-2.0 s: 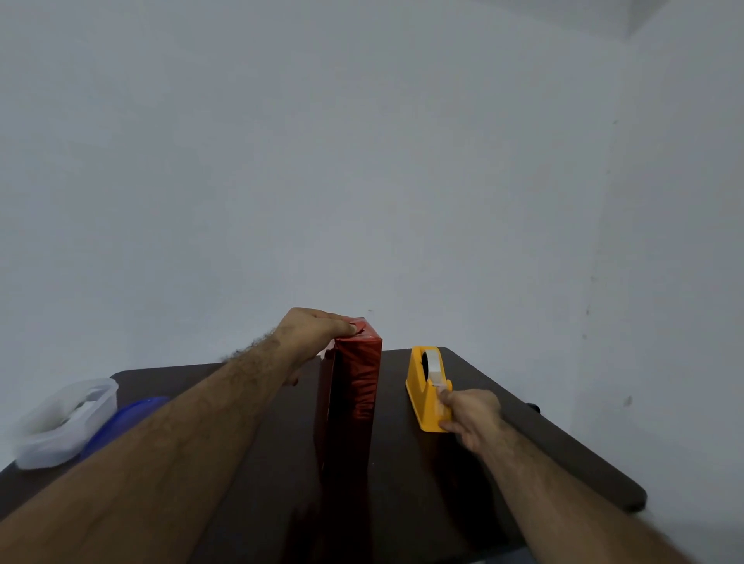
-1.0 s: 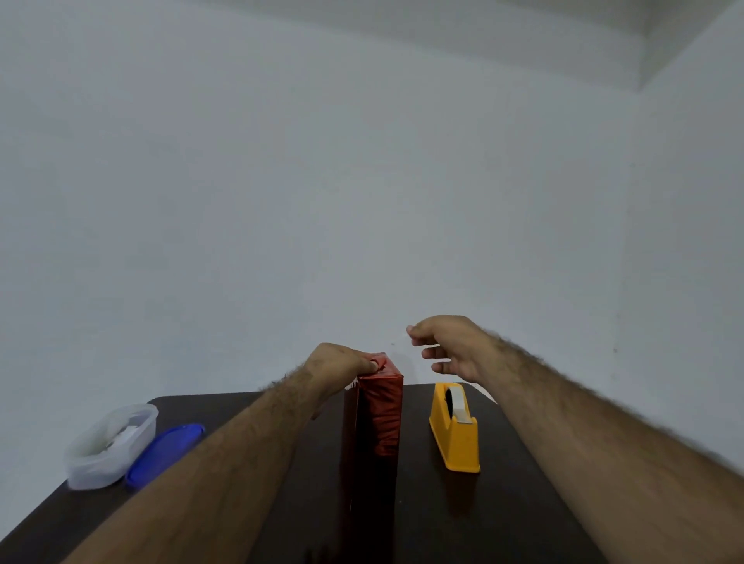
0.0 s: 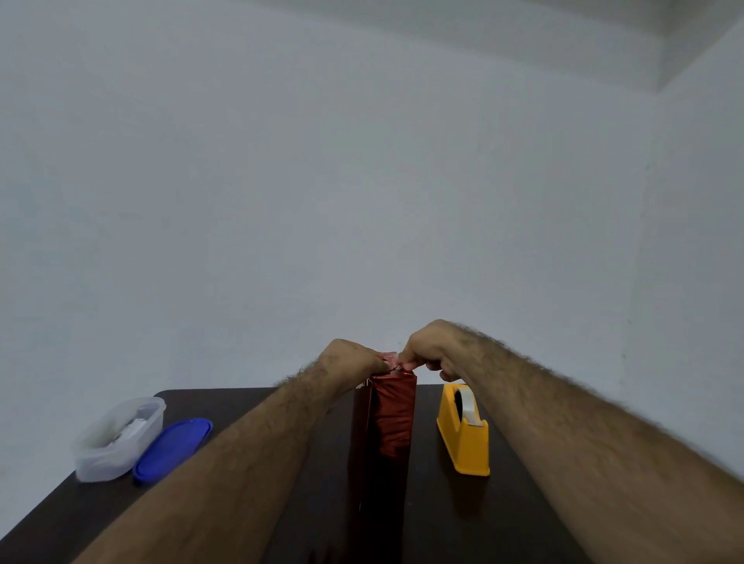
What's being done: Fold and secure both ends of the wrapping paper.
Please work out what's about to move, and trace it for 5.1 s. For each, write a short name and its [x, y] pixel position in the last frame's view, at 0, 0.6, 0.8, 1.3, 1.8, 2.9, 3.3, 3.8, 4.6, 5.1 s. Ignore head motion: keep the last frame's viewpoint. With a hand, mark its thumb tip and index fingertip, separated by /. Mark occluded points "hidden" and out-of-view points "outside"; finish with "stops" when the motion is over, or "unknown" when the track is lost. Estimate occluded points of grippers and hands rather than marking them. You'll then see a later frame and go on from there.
red foil-wrapped box: [384, 434] [386, 433] [384, 434] [385, 434] [384, 438] [384, 446] [382, 440] [370, 403] [355, 478] [345, 465]
left hand: [390, 361]/[390, 354] [393, 360]/[394, 352] [393, 361]/[396, 356] [391, 358]/[393, 350] [392, 358]/[390, 351] [390, 363]/[371, 338] [398, 389]/[385, 365] [364, 439]/[375, 357] [324, 450]/[333, 412] [331, 460]/[323, 424]
right hand: [412, 369]/[412, 365] [410, 365]/[416, 367] [404, 367]/[436, 376] [393, 355]/[410, 386] [415, 373]/[412, 383] [393, 362]/[398, 359] [411, 344]/[389, 357] [391, 341]/[398, 353] [380, 453]/[376, 466] [352, 431]/[343, 448]

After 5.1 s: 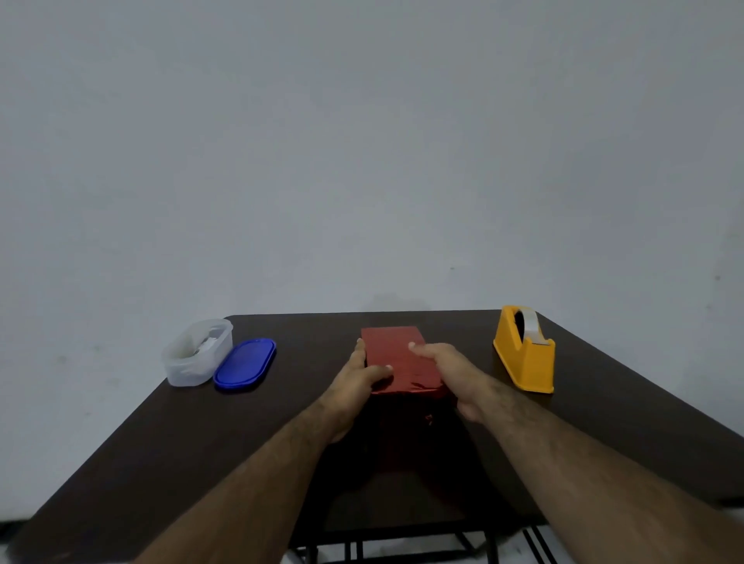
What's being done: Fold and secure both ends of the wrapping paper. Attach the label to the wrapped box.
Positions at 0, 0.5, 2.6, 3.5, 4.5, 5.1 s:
red foil-wrapped box: [405, 378] [398, 385] [432, 384] stops
clear plastic container: [196, 354] [196, 354] hidden [202, 346] [200, 333] [200, 333]
white printed gift label: hidden hidden hidden [209, 318] [265, 331] [250, 325]
left hand: [391, 373]/[380, 342] [377, 326]/[371, 325] [215, 359]/[190, 346] [233, 339]/[183, 335] [247, 337]/[247, 333] [235, 334]/[236, 337]
right hand: [410, 347]/[402, 363] [432, 324]/[406, 345] [208, 342]/[210, 340] [215, 312]/[206, 318] [292, 326]/[282, 321] [275, 340]/[279, 328]

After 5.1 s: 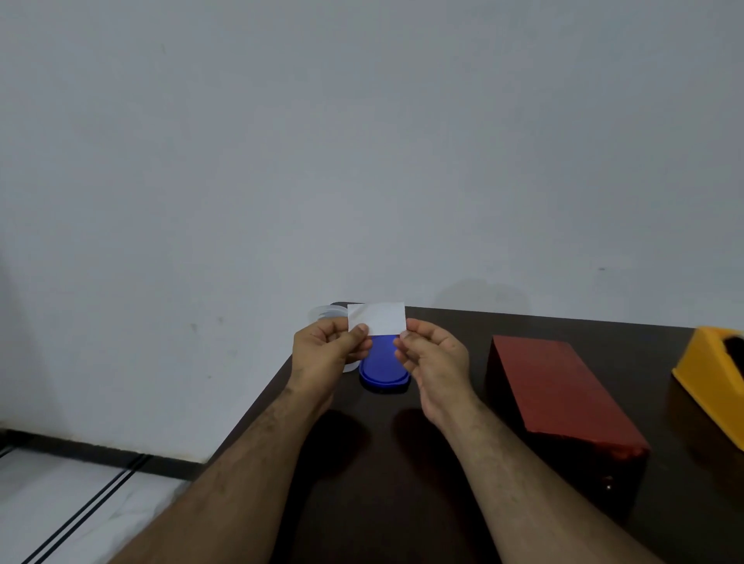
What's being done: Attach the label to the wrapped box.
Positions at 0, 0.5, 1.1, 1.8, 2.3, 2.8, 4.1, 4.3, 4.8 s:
white printed gift label: [377, 319] [382, 325] [382, 326] [384, 323] [386, 317] [371, 315] [507, 312] [534, 300] [567, 303]
white backing paper: hidden hidden hidden hidden [387, 331] [442, 353] [439, 386] stops
left hand: [362, 327]/[361, 330] [360, 330]/[357, 317] [359, 337]/[365, 328] [369, 336]/[377, 342] [365, 328]/[372, 338] [348, 320]/[356, 320] [461, 325]/[448, 314] [454, 304]/[446, 318] [525, 312]/[516, 319]
right hand: [403, 338]/[406, 325] [408, 336]/[412, 323] [378, 342]/[379, 330] [377, 336]/[383, 330] [404, 340]/[399, 343] [456, 369]/[449, 371] [532, 315]/[533, 320] [562, 309]/[562, 309] [591, 310]/[593, 315]

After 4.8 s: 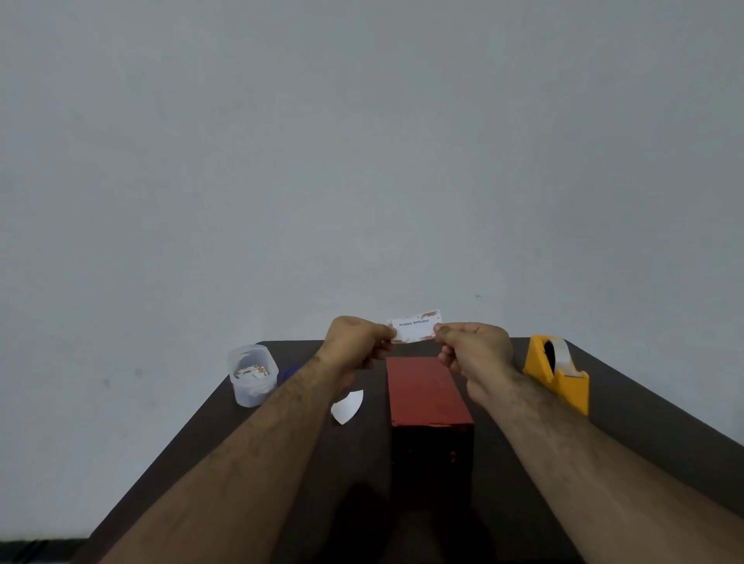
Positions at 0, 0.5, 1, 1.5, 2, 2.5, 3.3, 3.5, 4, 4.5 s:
white printed gift label: [415, 327] [418, 350] [417, 357] [418, 367] [415, 368] stops
left hand: [393, 336]/[390, 342] [395, 350]/[395, 351] [393, 360]/[392, 361] [398, 367]/[389, 365] [405, 368]/[403, 364] [393, 371]/[395, 358] [393, 370]/[392, 365] [364, 371]/[373, 363] [274, 379]/[270, 364] [266, 386]/[247, 387]
right hand: [437, 330]/[439, 334] [441, 354]/[443, 357] [438, 359]/[445, 361] [436, 367]/[447, 371] [423, 365]/[417, 363] [441, 362]/[432, 366] [427, 364]/[420, 365] [405, 363]/[398, 362] [315, 388]/[320, 389] [291, 394]/[335, 384]

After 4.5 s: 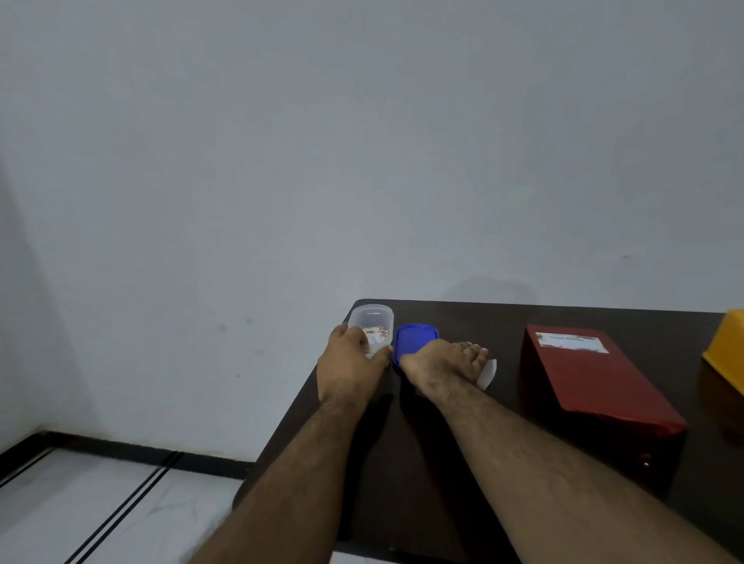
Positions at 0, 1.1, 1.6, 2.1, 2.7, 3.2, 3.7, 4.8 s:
clear plastic container: [371, 330] [372, 348] [380, 347] [384, 341] [388, 349] [387, 349] [383, 345] [380, 321]
blue oval lid: [415, 344] [382, 326] [382, 326] [384, 323] [386, 331] [386, 331] [382, 329] [380, 308]
left hand: [387, 346]/[366, 346] [386, 358]/[351, 318] [397, 357]/[358, 325] [412, 343]/[371, 315] [400, 327]/[372, 323] [402, 336]/[374, 340] [406, 338]/[363, 319] [405, 343]/[407, 318]
right hand: [409, 356]/[454, 350] [378, 323]/[372, 310] [380, 329]/[377, 311] [390, 313]/[392, 312] [381, 299]/[394, 319] [395, 293]/[409, 312] [437, 307]/[447, 310] [520, 363]/[522, 345]

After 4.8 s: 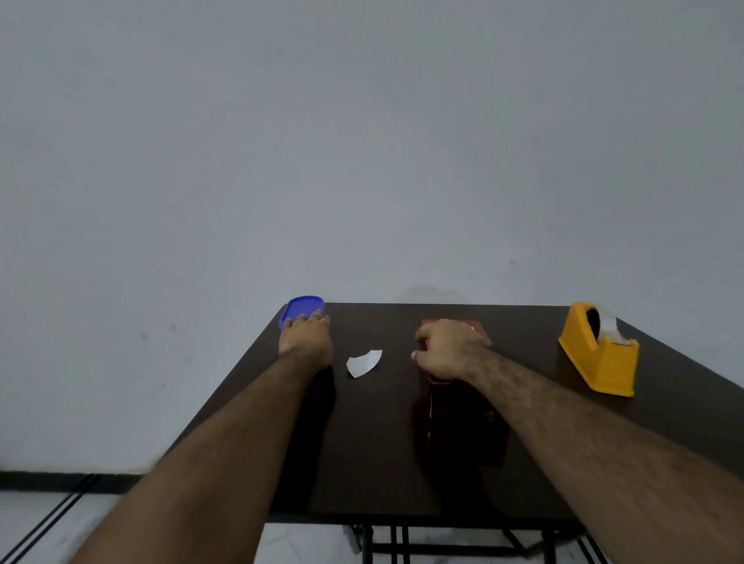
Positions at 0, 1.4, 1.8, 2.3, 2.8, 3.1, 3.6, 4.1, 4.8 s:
red foil-wrapped box: [463, 374] [444, 323] [445, 329] stops
yellow tape dispenser: [599, 349] [599, 349] [599, 349] [612, 332] [621, 328] stops
white backing paper: [364, 364] [364, 364] [364, 364] [364, 364] [364, 364] [364, 364] [379, 359] [394, 353] [477, 240]
left hand: [320, 341]/[324, 319] [432, 320]/[429, 301] [548, 328]/[544, 314] [615, 343]/[625, 353] [636, 335]/[624, 341] [622, 341]/[613, 335] [405, 319]/[406, 307] [380, 359]/[384, 360] [475, 239]/[476, 234]
right hand: [410, 353]/[415, 338] [464, 305]/[461, 312] [566, 333]/[615, 295] [637, 345]/[645, 358] [648, 336]/[649, 347] [650, 350]/[681, 328] [455, 351]/[453, 346] [413, 360]/[407, 339] [483, 236]/[483, 233]

